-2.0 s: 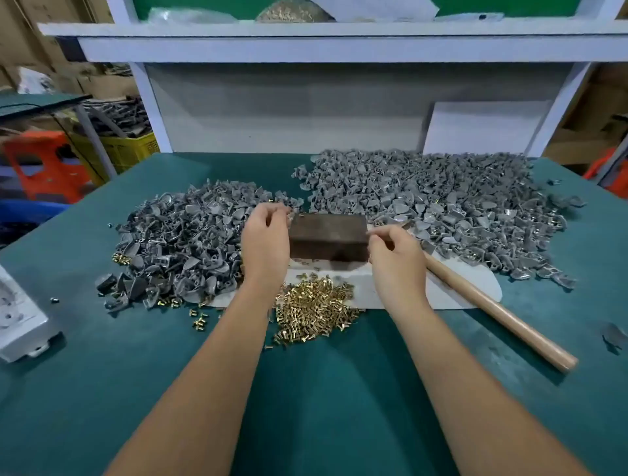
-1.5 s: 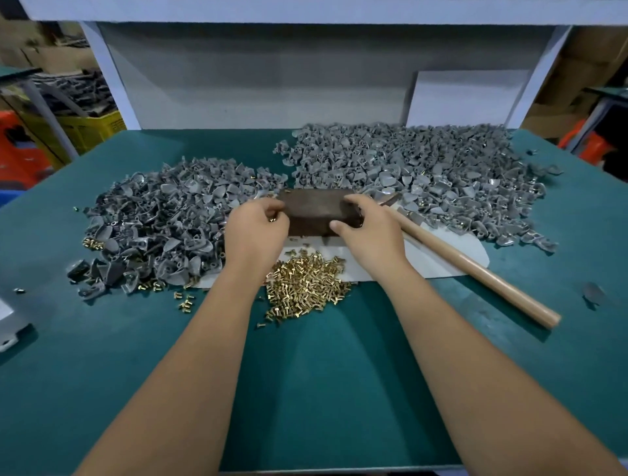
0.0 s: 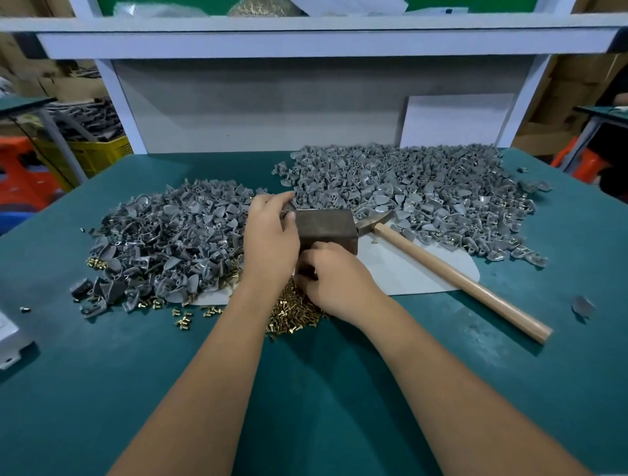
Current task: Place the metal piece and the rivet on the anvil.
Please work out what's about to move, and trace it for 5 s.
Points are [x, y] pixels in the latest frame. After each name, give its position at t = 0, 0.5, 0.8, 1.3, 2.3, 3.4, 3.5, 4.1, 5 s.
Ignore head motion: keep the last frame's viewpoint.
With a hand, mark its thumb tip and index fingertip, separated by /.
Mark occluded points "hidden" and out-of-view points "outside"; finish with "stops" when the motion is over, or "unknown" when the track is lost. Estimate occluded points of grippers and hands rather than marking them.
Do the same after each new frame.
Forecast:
small gray metal piece: [287, 209] [290, 218] [299, 224] [313, 226] [325, 216] [323, 227] stops
small brass rivet: hidden hidden hidden [332, 234] [329, 211] [325, 224] [324, 224] hidden hidden
left hand: [286, 210]/[287, 188] [290, 221]/[284, 202] [297, 226]/[299, 214] [311, 228]/[317, 218] [322, 214]/[322, 208] [316, 223]/[320, 220] stops
right hand: [295, 274]/[301, 270] [300, 278]/[301, 275] [314, 256]/[308, 251] [336, 240]/[334, 235] [333, 213]/[329, 207] [328, 223]/[322, 197] [328, 222]/[319, 200] [328, 218]/[324, 218] [324, 218]/[320, 222]

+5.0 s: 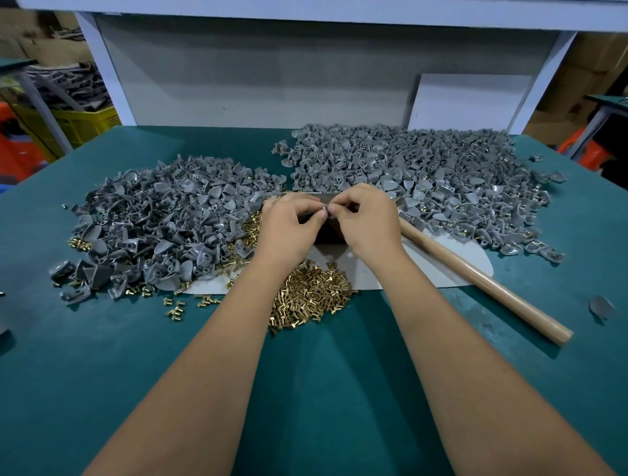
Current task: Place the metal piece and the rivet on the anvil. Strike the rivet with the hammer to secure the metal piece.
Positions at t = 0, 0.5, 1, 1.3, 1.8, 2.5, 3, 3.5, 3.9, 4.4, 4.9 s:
hammer with wooden handle: [464, 269] [464, 269] [464, 269] [464, 269] [464, 269] [464, 269] [464, 269] [462, 263] [461, 260] [437, 230] [439, 240]
right hand: [330, 203]/[326, 207] [334, 199]/[330, 209] [334, 205]/[328, 204] [332, 206]/[327, 207] [332, 206]/[326, 208] [338, 202]/[326, 206] [330, 207]/[325, 211] [412, 220]/[417, 224] [414, 223]/[430, 223] [377, 196]/[375, 163] [381, 205]/[359, 152]

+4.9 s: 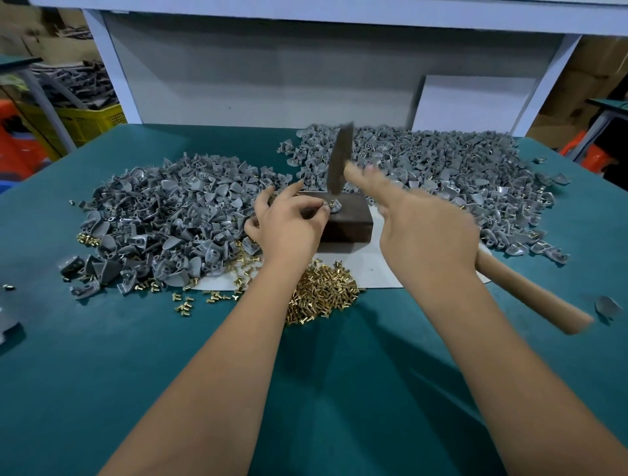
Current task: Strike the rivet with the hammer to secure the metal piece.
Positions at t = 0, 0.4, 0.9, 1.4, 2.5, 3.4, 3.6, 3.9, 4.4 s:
hammer with wooden handle: [449, 238] [449, 231] [442, 239] [445, 237] [448, 270] [448, 270] [446, 269] [450, 264] [464, 225]
right hand: [389, 203]/[368, 151] [388, 201]/[365, 145] [388, 212]/[354, 159] [412, 207]/[409, 183] [333, 190]/[338, 195] [345, 196]/[340, 198] [402, 202]/[411, 200] [403, 222]/[415, 222] [378, 176]/[369, 135]

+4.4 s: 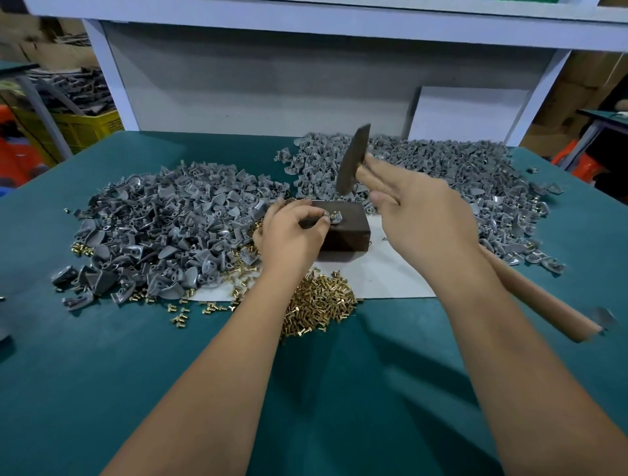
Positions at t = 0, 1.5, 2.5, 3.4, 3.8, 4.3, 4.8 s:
hammer with wooden handle: [461, 238] [440, 249] [449, 286] [449, 286] [447, 276] [449, 240] [455, 241]
right hand: [376, 187]/[367, 147] [400, 193]/[400, 187] [333, 202]/[336, 208] [379, 195]/[376, 206] [412, 244]/[420, 244] [396, 201]/[387, 156] [404, 214]/[389, 159]

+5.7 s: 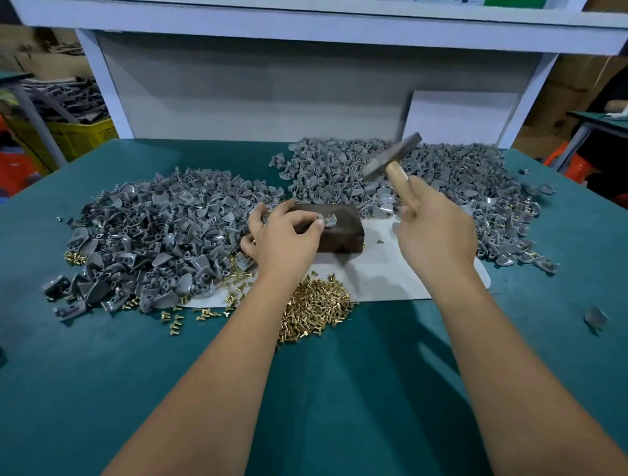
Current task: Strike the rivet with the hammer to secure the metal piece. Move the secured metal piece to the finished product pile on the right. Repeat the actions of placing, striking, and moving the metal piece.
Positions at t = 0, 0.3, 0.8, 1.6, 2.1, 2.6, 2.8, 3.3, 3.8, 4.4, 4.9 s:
hammer with wooden handle: [446, 241] [442, 274] [433, 289] stops
small gray metal piece: [329, 221] [325, 220] [328, 221] [360, 213] hidden hidden hidden hidden hidden hidden hidden
small gray metal piece: hidden hidden hidden hidden hidden hidden hidden [263, 209] [308, 225] [312, 225] [305, 221]
left hand: [321, 216]/[325, 219] [319, 215]/[324, 221] [321, 217]/[326, 225] [289, 212]/[308, 199] [262, 216]/[277, 199] [242, 245]/[260, 227] [237, 241]/[260, 223] [263, 206]/[266, 198] [303, 212]/[309, 206] [308, 230]/[326, 215] [310, 220]/[318, 206]
right hand: [413, 205]/[405, 188] [411, 244]/[413, 242] [350, 222]/[347, 207] [349, 216]/[361, 196] [339, 224]/[339, 205] [279, 278]/[275, 272] [276, 283]/[279, 279] [297, 256]/[294, 252] [339, 219]/[334, 212] [336, 223]/[329, 219] [334, 223]/[328, 218]

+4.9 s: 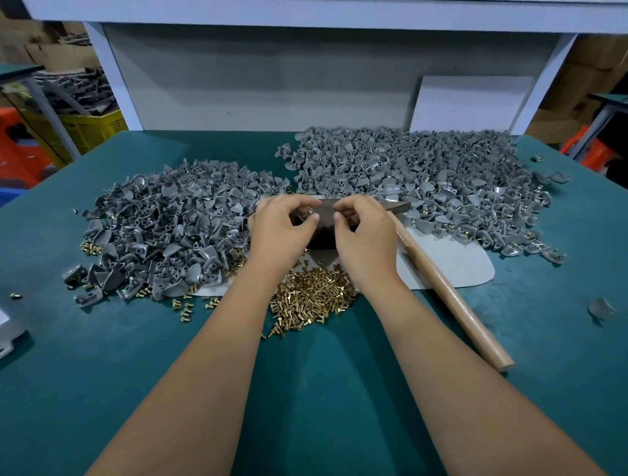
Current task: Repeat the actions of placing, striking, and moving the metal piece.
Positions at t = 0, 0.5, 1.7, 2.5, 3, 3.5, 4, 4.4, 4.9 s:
small gray metal piece: [309, 212] [312, 213] [325, 217] [330, 215] [328, 216] stops
small brass rivet: [337, 211] [321, 214] [327, 214] [330, 213] [329, 212] hidden hidden hidden [326, 208]
left hand: [315, 211]/[322, 197] [301, 213]/[314, 193] [322, 214]/[322, 215] [321, 211]/[322, 215] [324, 210]/[323, 214] [321, 209]/[322, 211] stops
right hand: [338, 213]/[333, 209] [325, 217]/[321, 215] [331, 207]/[330, 211] [351, 192]/[334, 202] [331, 210]/[328, 214] [330, 207]/[327, 212] [326, 208]/[322, 212] [327, 202]/[323, 208] [334, 203]/[326, 204]

